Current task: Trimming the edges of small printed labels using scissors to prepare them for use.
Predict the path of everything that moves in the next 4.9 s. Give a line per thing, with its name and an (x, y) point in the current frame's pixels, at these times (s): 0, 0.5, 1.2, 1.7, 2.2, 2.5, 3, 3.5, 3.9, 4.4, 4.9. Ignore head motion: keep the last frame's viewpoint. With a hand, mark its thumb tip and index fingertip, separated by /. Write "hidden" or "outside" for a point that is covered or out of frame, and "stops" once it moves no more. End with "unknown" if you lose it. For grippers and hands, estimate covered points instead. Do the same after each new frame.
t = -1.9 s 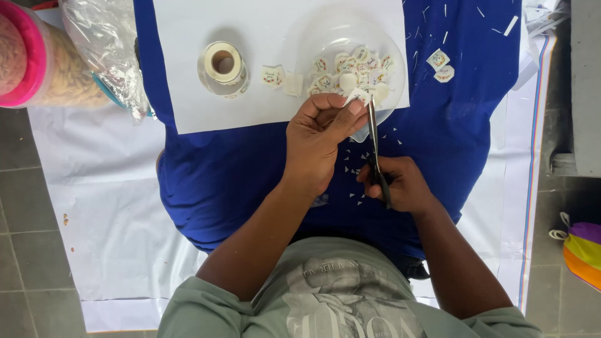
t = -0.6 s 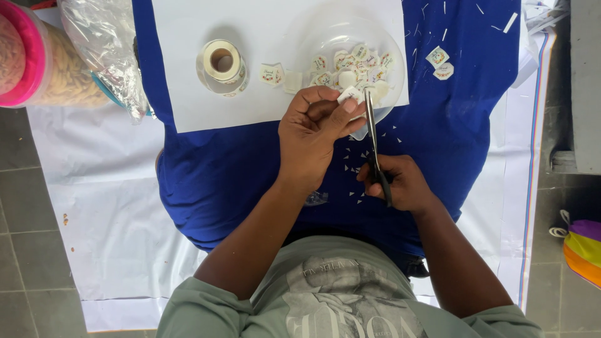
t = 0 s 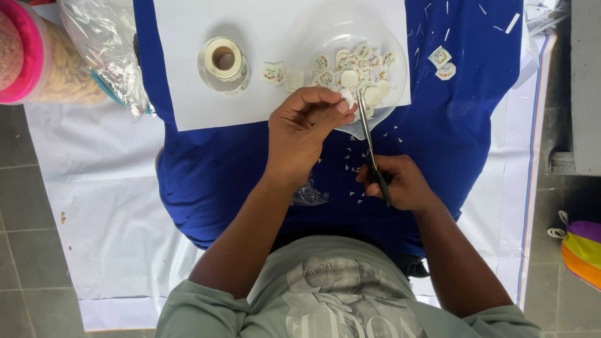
left hand: (344, 107)/(337, 102) (335, 101)/(344, 88) (340, 103)/(349, 88) (338, 102)/(345, 87) (338, 102)/(341, 89) (339, 100)/(344, 79) (346, 104)/(346, 81) (343, 105)/(344, 85) (347, 107)/(345, 92) stops

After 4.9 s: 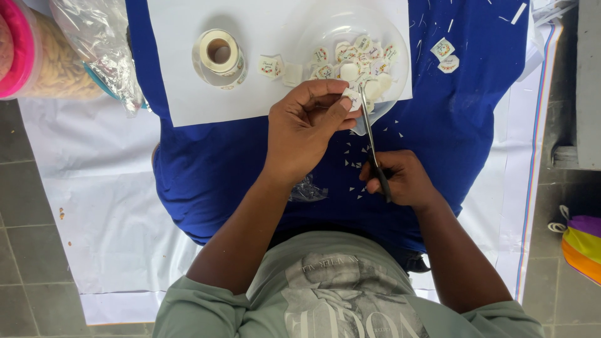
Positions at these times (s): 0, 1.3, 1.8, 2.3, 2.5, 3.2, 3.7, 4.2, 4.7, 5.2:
black-handled scissors: (372, 147) (368, 155) (367, 152) (371, 148) (373, 146) (381, 145) (380, 141) (375, 141) (375, 142) (350, 152)
small white printed label: (351, 99) (341, 107) (342, 104) (336, 95) (337, 94) hidden hidden hidden hidden hidden
left hand: (346, 101)/(345, 86) (334, 105)/(334, 75) (340, 107)/(329, 79) (334, 106)/(334, 83) (336, 105)/(331, 69) (264, 87)/(267, 72) (275, 86)/(270, 64) (219, 93)/(207, 87) (235, 112)/(246, 111) (281, 130)/(288, 122)
right hand: (367, 190)/(366, 184) (364, 195)/(369, 191) (361, 193)/(364, 181) (363, 188)/(364, 178) (364, 187)/(365, 177) (367, 181)/(366, 176) (367, 178)/(366, 173) (363, 176)/(364, 172) (361, 173)/(362, 171) (341, 183)/(365, 179)

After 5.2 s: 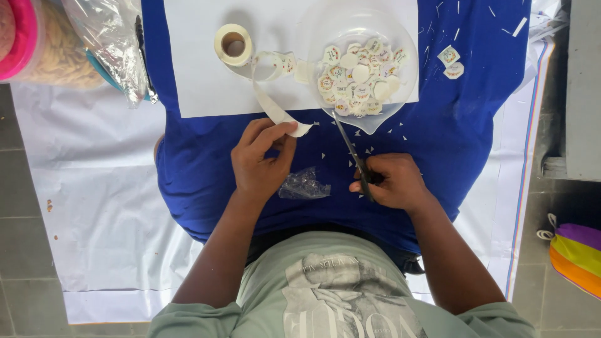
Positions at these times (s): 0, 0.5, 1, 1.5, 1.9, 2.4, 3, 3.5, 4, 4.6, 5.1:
black-handled scissors: (355, 156) (350, 160) (352, 158) (351, 159) (349, 159) (350, 158) (354, 159) (360, 155) (366, 153) stops
left hand: (288, 129)/(297, 122) (297, 137)/(292, 121) (321, 150)/(310, 124) (314, 136)/(312, 127) (315, 128)/(312, 131) (310, 126)/(312, 126) (297, 104)/(302, 91) (326, 106)/(332, 89) (337, 117)/(348, 105) (340, 123)/(349, 111) (343, 123)/(350, 111)
right hand: (345, 186)/(368, 184) (341, 187)/(370, 185) (342, 187)/(374, 187) (342, 187)/(372, 185) (343, 185)/(371, 184) (342, 186)/(371, 185) (348, 199)/(364, 190) (361, 197)/(354, 179) (365, 194)/(357, 180) stops

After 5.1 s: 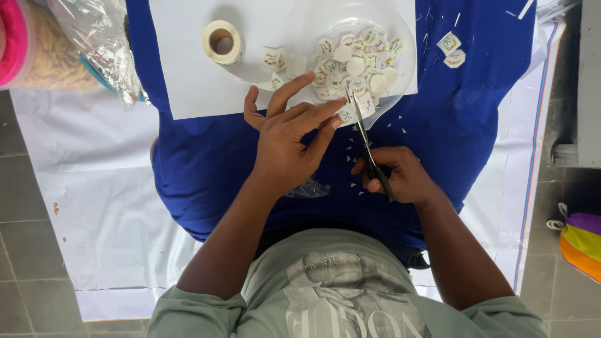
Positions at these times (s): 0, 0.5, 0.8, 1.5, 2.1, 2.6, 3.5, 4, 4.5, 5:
black-handled scissors: (366, 146) (367, 146) (364, 146) (369, 146) (367, 147) (366, 146) (363, 144) (344, 151) (326, 144) (325, 141)
left hand: (338, 119)/(345, 106) (351, 126)/(348, 103) (346, 126)/(343, 105) (352, 126)/(350, 106) (354, 125)/(351, 107) (354, 125)/(350, 107) (306, 86)/(310, 94) (308, 93)/(306, 102) (298, 100)/(296, 110) (300, 101)/(298, 111)
right hand: (367, 189)/(358, 174) (365, 189)/(358, 173) (363, 190)/(357, 173) (368, 190)/(359, 176) (366, 190)/(360, 176) (363, 188)/(362, 176) (365, 194)/(358, 175) (352, 193)/(334, 180) (330, 185)/(321, 177) (335, 183)/(321, 173)

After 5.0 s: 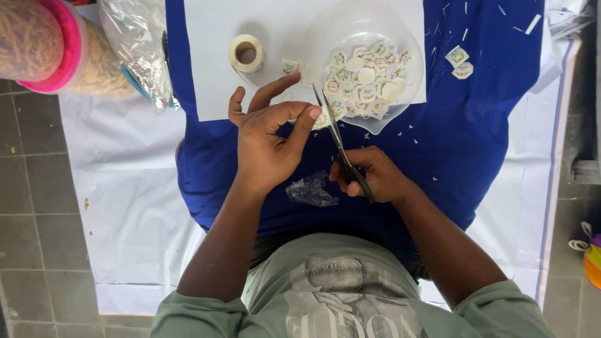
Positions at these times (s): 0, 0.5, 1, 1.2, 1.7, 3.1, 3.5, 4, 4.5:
left hand: (319, 113)/(317, 122) (325, 107)/(321, 119) (325, 108)/(323, 117) (326, 107)/(326, 117) (328, 108)/(327, 115) (316, 109)/(314, 121) (314, 115)/(309, 121) (317, 99)/(313, 99) (312, 89)/(308, 89)
right hand: (349, 192)/(336, 181) (352, 187)/(338, 182) (349, 186)/(337, 180) (350, 185)/(337, 179) (350, 184)/(337, 179) (344, 182)/(338, 178) (343, 186)/(342, 176) (338, 184)/(337, 171) (335, 195)/(327, 173)

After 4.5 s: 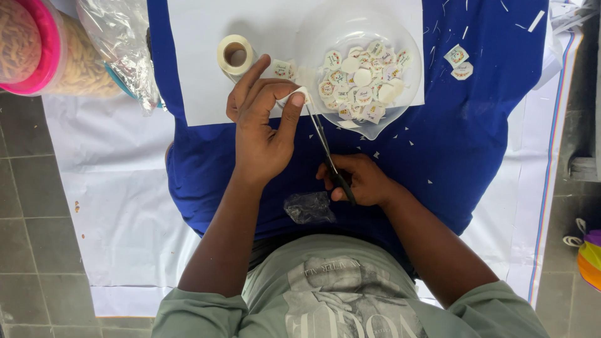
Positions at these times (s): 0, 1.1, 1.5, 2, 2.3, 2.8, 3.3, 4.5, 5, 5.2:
black-handled scissors: (328, 155) (328, 153) (328, 153) (328, 153) (335, 150) (334, 151) (335, 151) (341, 143) stops
left hand: (304, 97)/(300, 96) (307, 100)/(305, 99) (307, 102)/(306, 100) (305, 98)/(303, 93) (299, 99)/(291, 82) (301, 105)/(304, 91) (307, 111)/(312, 99) (308, 104)/(304, 84) (315, 100)/(310, 79) (317, 106)/(316, 84)
right hand: (330, 200)/(321, 178) (326, 188)/(322, 177) (325, 188)/(323, 175) (328, 184)/(324, 179) (339, 183)/(326, 178) (339, 185)/(328, 179) (337, 184)/(330, 179) (336, 179)/(333, 174) (334, 185)/(328, 171) (333, 183)/(329, 171)

